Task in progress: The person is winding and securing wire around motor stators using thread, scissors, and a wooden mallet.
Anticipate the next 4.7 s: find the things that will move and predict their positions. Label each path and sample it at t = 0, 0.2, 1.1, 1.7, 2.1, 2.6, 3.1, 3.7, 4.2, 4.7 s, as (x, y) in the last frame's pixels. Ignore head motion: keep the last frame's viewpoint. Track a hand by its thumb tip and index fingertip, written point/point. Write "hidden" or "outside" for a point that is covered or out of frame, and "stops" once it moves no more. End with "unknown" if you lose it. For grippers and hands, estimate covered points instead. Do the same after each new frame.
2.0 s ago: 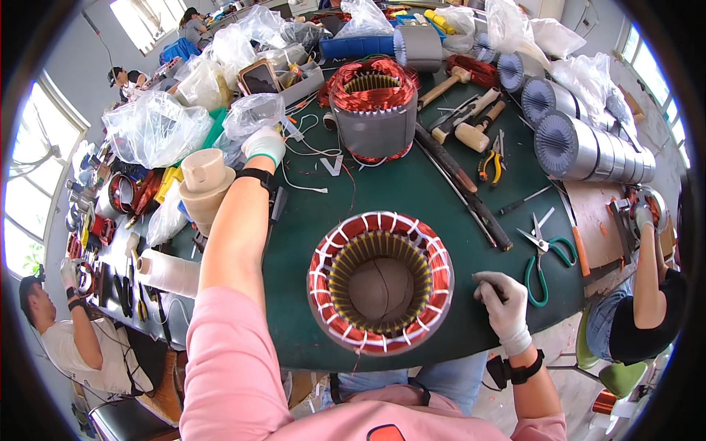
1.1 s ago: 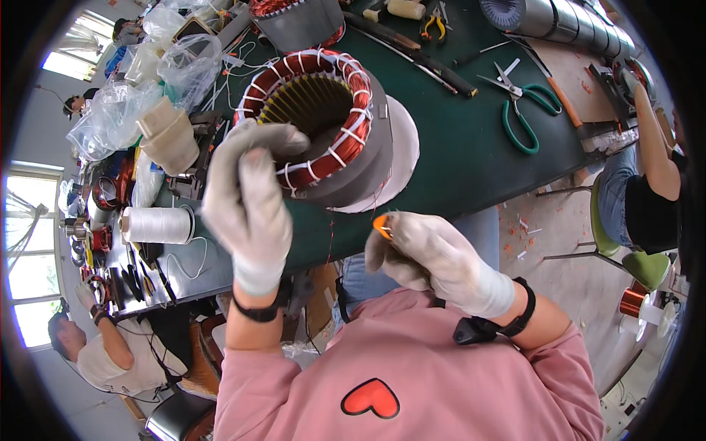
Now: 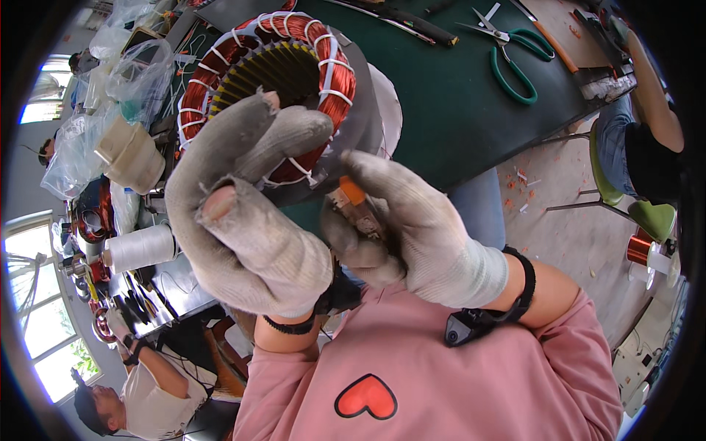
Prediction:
stator with copper windings and white lacing: (281, 99) (282, 96) (283, 98) (282, 96) (283, 95) (273, 96) (276, 116) (276, 116) (240, 86) (228, 93)
yellow and orange lighter: (357, 201) (346, 215) (346, 215) (354, 192) (355, 190) (453, 72) (472, 38) stops
left hand: (174, 213)/(219, 102) (172, 208)/(212, 102) (169, 202)/(208, 104) (176, 187)/(208, 111) (175, 185)/(206, 104) (333, 163)/(324, 94) (341, 303)/(338, 281) (353, 275)/(365, 256) (299, 87)/(264, 117) (177, 68)/(186, 105)
right hand: (353, 164)/(321, 216) (350, 198)/(315, 199) (346, 163)/(344, 232) (356, 143)/(343, 217) (358, 146)/(345, 211) (452, 83)/(454, 55) (412, 164)/(415, 117) (492, 195)/(485, 185) (421, 149)/(395, 120) (318, 23)/(285, 51)

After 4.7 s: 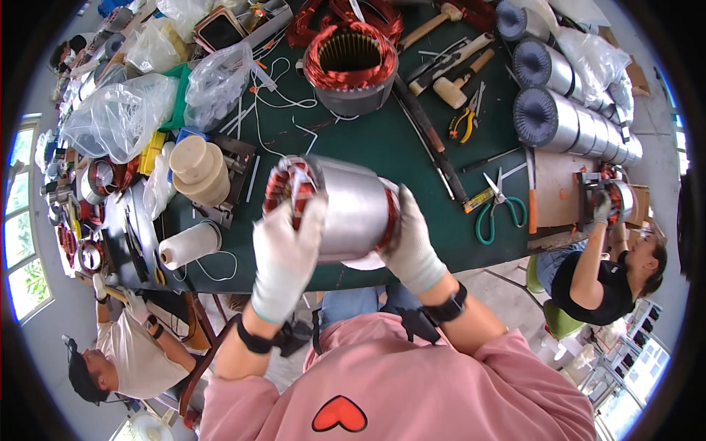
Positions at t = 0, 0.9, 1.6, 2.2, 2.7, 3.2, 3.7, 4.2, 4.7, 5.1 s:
stator with copper windings and white lacing: (333, 209) (365, 236) stops
long-handled wooden mallet: (430, 24) (430, 24) (430, 24) (430, 24) (441, 18) (459, 21) (489, 216) (467, 215) (399, 259) (424, 230)
left hand: (318, 199)/(310, 217) (309, 245)/(310, 228) (288, 186)/(308, 185) (410, 187)/(409, 182) (186, 308)/(204, 307) (282, 314)/(293, 307) (357, 287)/(305, 228) (368, 288)/(311, 223) (358, 288)/(309, 219) (357, 288)/(316, 211)
right hand: (402, 184)/(371, 180) (349, 271)/(352, 243) (453, 272)/(444, 265) (456, 120)/(452, 116) (413, 42)/(416, 32) (464, 22)/(461, 26) (513, 308)/(511, 301) (443, 316)/(448, 316) (469, 312)/(471, 292) (519, 261)/(525, 236)

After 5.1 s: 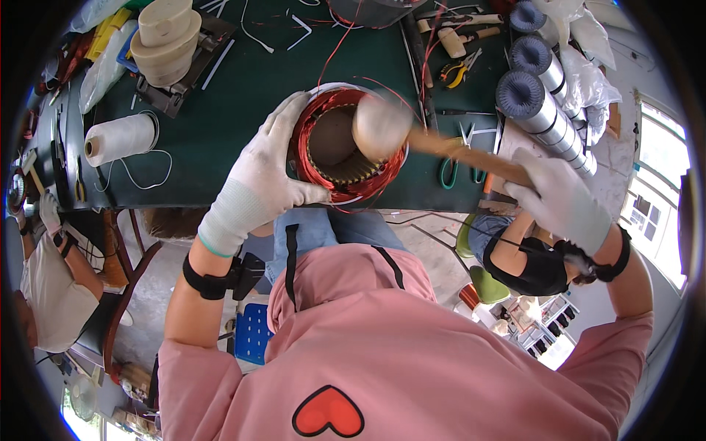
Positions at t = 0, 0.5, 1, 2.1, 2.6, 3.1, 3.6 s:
stator with copper windings and white lacing: (347, 146) (349, 144) (347, 147) (340, 160) (366, 143) (375, 140) (366, 146)
long-handled wooden mallet: (425, 140) (404, 190) (430, 125) (450, 68) stops
left hand: (329, 196)/(303, 96) (322, 193)/(300, 96) (329, 198)/(303, 104) (194, 19)/(248, 14) (185, 230)/(185, 221) (286, 204)/(284, 194) (270, 219)/(271, 212)
right hand: (509, 195)/(515, 174) (498, 148)/(501, 130) (496, 137)/(497, 120) (343, 133)/(336, 118) (391, 125)/(376, 129) (436, 134)/(421, 147) (482, 139)/(475, 119)

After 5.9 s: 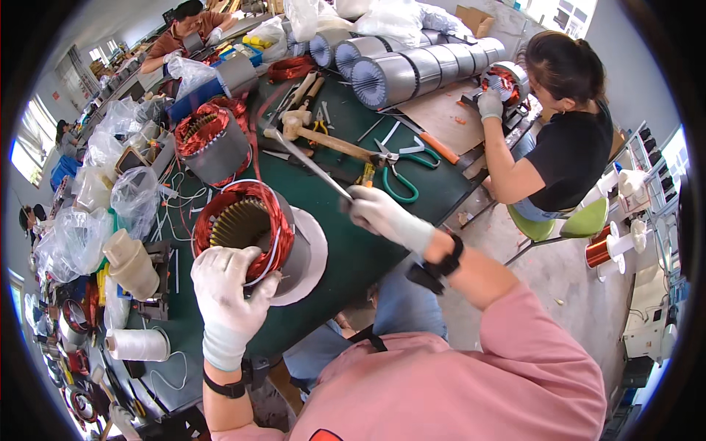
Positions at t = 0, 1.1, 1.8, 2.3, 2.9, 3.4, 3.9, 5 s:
long metal lacing needle: (314, 168) (397, 112) (380, 140) (288, 294) (364, 285) (367, 252) (360, 248) (324, 253)
small folded white paper: hidden hidden (395, 246) (373, 323) (286, 284) (315, 237) (325, 245) (290, 261)
left hand: (272, 278)/(257, 256) (301, 334)/(294, 297) (340, 370)/(339, 350) (342, 333)/(349, 318) (264, 290)/(261, 282) (299, 259)/(295, 254) (308, 247)/(301, 261) (228, 189)/(231, 171)
right hand: (350, 208)/(343, 211) (426, 152)/(426, 136) (414, 253)/(400, 220) (390, 314)/(378, 300) (425, 289)/(411, 278) (452, 273)/(412, 252) (424, 260)/(386, 243) (363, 278)/(356, 275)

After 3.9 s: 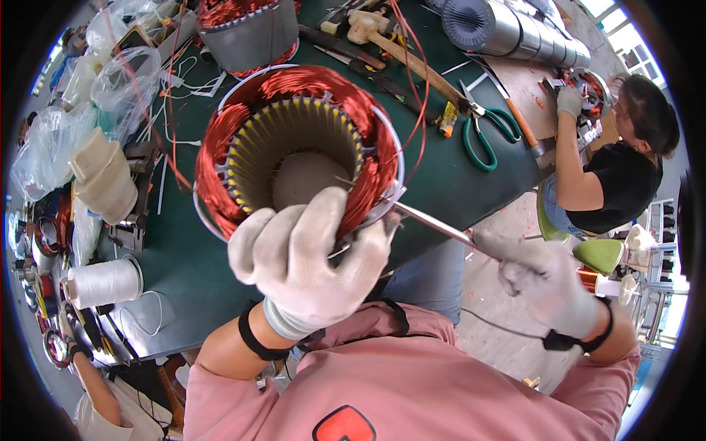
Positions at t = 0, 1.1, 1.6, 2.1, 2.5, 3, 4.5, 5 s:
stator with copper windings and white lacing: (298, 154) (283, 158) (280, 148) (288, 159) (286, 155) (283, 157) (293, 161) (290, 152)
long metal lacing needle: (436, 224) (378, 213) (401, 246) (399, 276) (422, 234) (399, 202) (427, 258) (399, 250)
small folded white paper: (386, 204) (329, 214) (332, 221) (314, 244) (378, 200) (396, 187) (335, 268) (351, 230)
left hand: (376, 209)/(363, 232) (263, 84)/(275, 56) (324, 247)/(305, 237) (277, 254)/(281, 252) (344, 229)/(362, 226) (357, 239)/(382, 204) (307, 278)/(319, 280) (310, 251)/(318, 246)
right hand: (507, 265)/(477, 232) (425, 261)/(416, 255) (456, 291)/(439, 295) (478, 303)/(452, 278) (498, 285)/(464, 245) (474, 244)/(429, 208) (470, 286)/(450, 260) (474, 292)/(442, 261)

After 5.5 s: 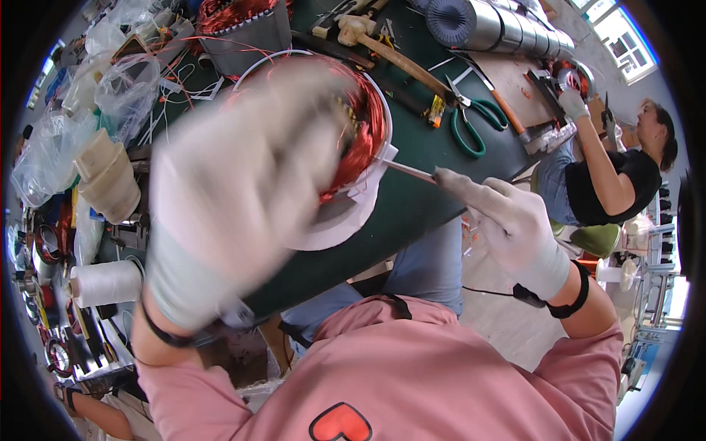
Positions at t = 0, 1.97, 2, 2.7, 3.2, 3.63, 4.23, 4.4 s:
stator with copper windings and white lacing: (342, 127) (342, 127) (342, 127) (342, 127) (342, 127) (342, 127) (292, 155) (292, 146)
long metal lacing needle: (417, 173) (394, 239) (399, 232) (334, 77) (389, 193) (392, 231) (387, 211) (398, 194)
small folded white paper: (381, 158) (365, 305) (390, 322) hidden hidden (313, 234) (348, 199) (368, 181)
left hand: (331, 164)/(348, 100) (327, 301)/(332, 304) (348, 322)/(350, 328) (306, 269)/(298, 267) (364, 304)/(367, 284) (277, 236)/(287, 240) (308, 227)/(322, 216) (334, 216)/(348, 190)
right hand: (482, 208)/(446, 173) (469, 268)/(435, 242) (472, 265)/(439, 238) (387, 89)/(352, 63) (387, 278)/(383, 288) (446, 263)/(415, 232) (480, 251)/(434, 217) (483, 239)/(439, 205)

